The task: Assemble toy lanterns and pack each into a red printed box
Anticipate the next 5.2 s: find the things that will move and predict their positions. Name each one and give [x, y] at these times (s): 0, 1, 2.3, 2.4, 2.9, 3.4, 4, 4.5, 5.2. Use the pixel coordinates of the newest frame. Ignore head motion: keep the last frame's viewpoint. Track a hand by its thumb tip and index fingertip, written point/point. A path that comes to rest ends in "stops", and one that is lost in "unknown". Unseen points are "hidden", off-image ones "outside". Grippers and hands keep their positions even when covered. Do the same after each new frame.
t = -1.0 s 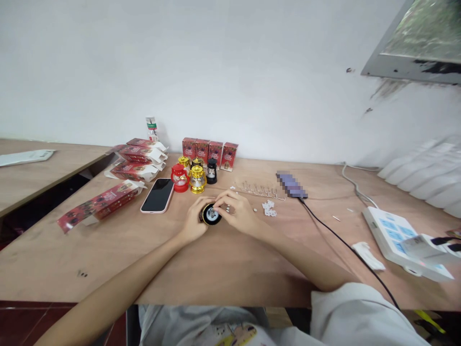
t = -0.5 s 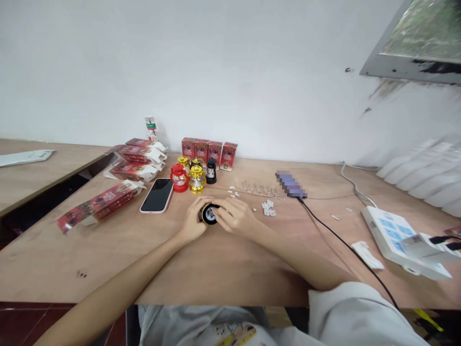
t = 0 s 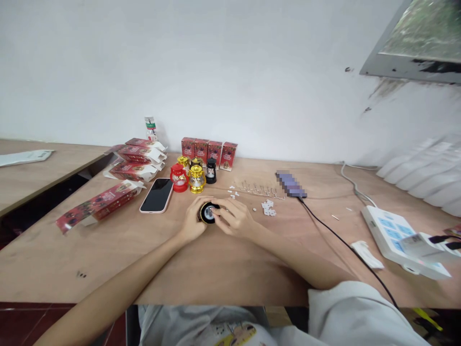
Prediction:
right hand: [216, 213]/[213, 215] [272, 213]/[263, 209] [231, 203]/[230, 208] [231, 200]/[231, 205] [220, 214]/[215, 215] [216, 216]/[214, 210] [220, 213]/[221, 219] [225, 206]/[215, 195] [219, 215]/[215, 219]

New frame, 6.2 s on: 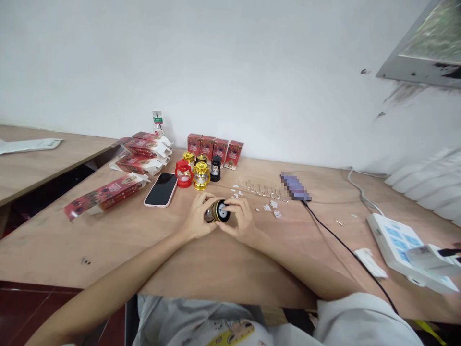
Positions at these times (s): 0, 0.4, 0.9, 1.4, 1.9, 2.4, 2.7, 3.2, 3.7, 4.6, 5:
bronze toy lantern: [216, 211] [214, 215] [214, 207] [215, 209] [216, 210] [215, 208] [214, 208] [215, 210] [216, 215] [209, 201] [205, 197]
white battery cover: [223, 210] [221, 209] [220, 208] [221, 210] [221, 211] [219, 208] [218, 208] [220, 211] [216, 207] [210, 201] [207, 197]
left hand: [219, 219]/[224, 201] [211, 220]/[221, 205] [211, 215]/[216, 194] [212, 216]/[218, 198] [214, 216]/[219, 199] [214, 214]/[218, 198] [217, 214]/[220, 200] [217, 216]/[222, 201] [212, 218]/[221, 204] [214, 207]/[211, 192] [214, 202]/[204, 192]
right hand: [217, 221]/[220, 212] [216, 222]/[219, 215] [245, 193]/[242, 188] [246, 196]/[238, 191] [247, 195]/[242, 190] [230, 203]/[229, 205] [228, 207]/[223, 210] [229, 208]/[221, 210] [226, 211]/[222, 216] [255, 180]/[254, 181] [239, 182]/[249, 175]

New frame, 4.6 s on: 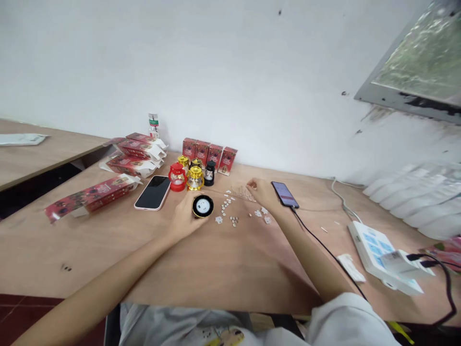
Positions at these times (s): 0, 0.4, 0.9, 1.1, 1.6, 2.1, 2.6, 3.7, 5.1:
bronze toy lantern: [202, 206] [197, 202] [188, 190] [185, 189] [195, 197] [200, 201] [203, 203] [204, 207] [219, 185]
white battery cover: [203, 206] [200, 202] [179, 190] hidden hidden hidden hidden hidden hidden
thin lantern handle: hidden hidden hidden hidden [194, 237] [218, 213] [218, 213] [218, 217] hidden
left hand: [207, 212]/[205, 197] [207, 207]/[198, 196] [191, 192]/[179, 184] [186, 190]/[174, 185] [194, 195]/[187, 188] [197, 195]/[193, 192] [199, 196]/[195, 193] [197, 198]/[195, 193] [188, 206]/[194, 199]
right hand: [247, 186]/[246, 187] [232, 188]/[242, 181] [225, 191]/[230, 179] [212, 217]/[203, 208] [193, 245]/[202, 220] [213, 222]/[221, 204] [213, 219]/[221, 202] [213, 224]/[216, 210] [200, 220]/[204, 205]

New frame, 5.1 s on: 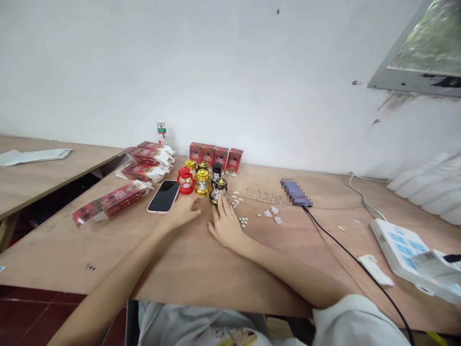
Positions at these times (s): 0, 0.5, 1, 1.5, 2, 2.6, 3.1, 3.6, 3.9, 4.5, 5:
red printed box: [112, 203] [110, 202] [202, 199] [202, 202] [201, 204] [200, 207] [198, 207] [198, 208] stops
left hand: [197, 208]/[202, 201] [149, 189]/[140, 183] [207, 213]/[204, 195] [216, 217]/[211, 189] [212, 214]/[209, 193] [203, 209]/[204, 196] [206, 216]/[212, 202] [213, 218]/[218, 201] [212, 218]/[215, 206] [215, 222]/[219, 211] [215, 221]/[218, 211]
right hand: [209, 222]/[212, 206] [209, 225]/[202, 214] [219, 221]/[219, 201] [229, 211]/[223, 215] [229, 211]/[219, 211] [219, 221]/[215, 221] [221, 222]/[215, 219] [222, 218]/[222, 204] [226, 218]/[225, 207] [218, 219]/[221, 214] [217, 217]/[219, 207]

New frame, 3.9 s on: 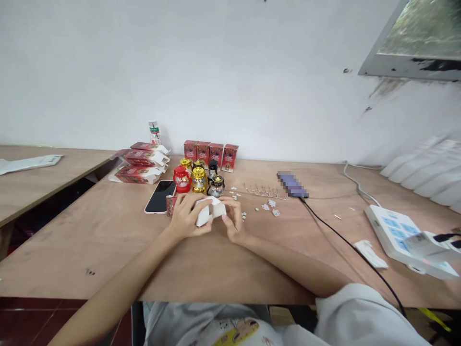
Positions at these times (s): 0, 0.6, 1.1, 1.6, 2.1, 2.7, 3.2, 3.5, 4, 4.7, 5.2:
bronze toy lantern: [216, 185] [216, 185] [216, 185] [216, 185] [216, 185] [216, 185] [216, 185] [216, 185] [216, 185] [223, 178] [209, 182]
red printed box: [195, 208] [195, 210] [194, 210] [193, 211] [187, 211] [193, 204] [197, 204] [200, 205] [194, 205] [207, 204] [208, 202]
left hand: [210, 216]/[211, 203] [213, 219]/[216, 208] [213, 219]/[215, 208] [217, 221]/[216, 207] [216, 220]/[214, 207] [210, 216]/[213, 196] [200, 207]/[204, 196] [213, 227]/[208, 197] [200, 200]/[189, 181] [215, 216]/[200, 192] [213, 215]/[196, 190]
right hand: [223, 215]/[222, 204] [216, 216]/[218, 211] [214, 214]/[216, 204] [212, 215]/[214, 204] [211, 214]/[212, 203] [212, 207]/[215, 196] [209, 208]/[211, 194] [209, 216]/[211, 197] [209, 216]/[203, 206] [232, 169]/[227, 148] [207, 194]/[208, 172]

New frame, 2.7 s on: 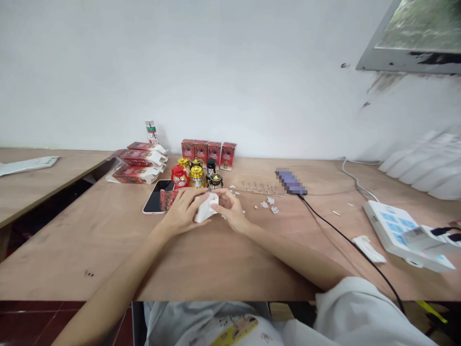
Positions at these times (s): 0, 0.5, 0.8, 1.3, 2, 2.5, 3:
red printed box: [190, 204] [195, 204] [198, 205] [193, 204] [207, 203] [208, 200] [209, 198]
left hand: [209, 215]/[211, 195] [198, 206]/[202, 195] [212, 226]/[206, 196] [198, 200]/[187, 181] [214, 215]/[198, 191] [212, 214]/[195, 189] [213, 216]/[205, 189]
right hand: [211, 206]/[213, 195] [207, 208]/[209, 193] [207, 216]/[209, 196] [208, 215]/[201, 205] [229, 168]/[224, 146] [205, 193]/[206, 171] [220, 176]/[213, 177]

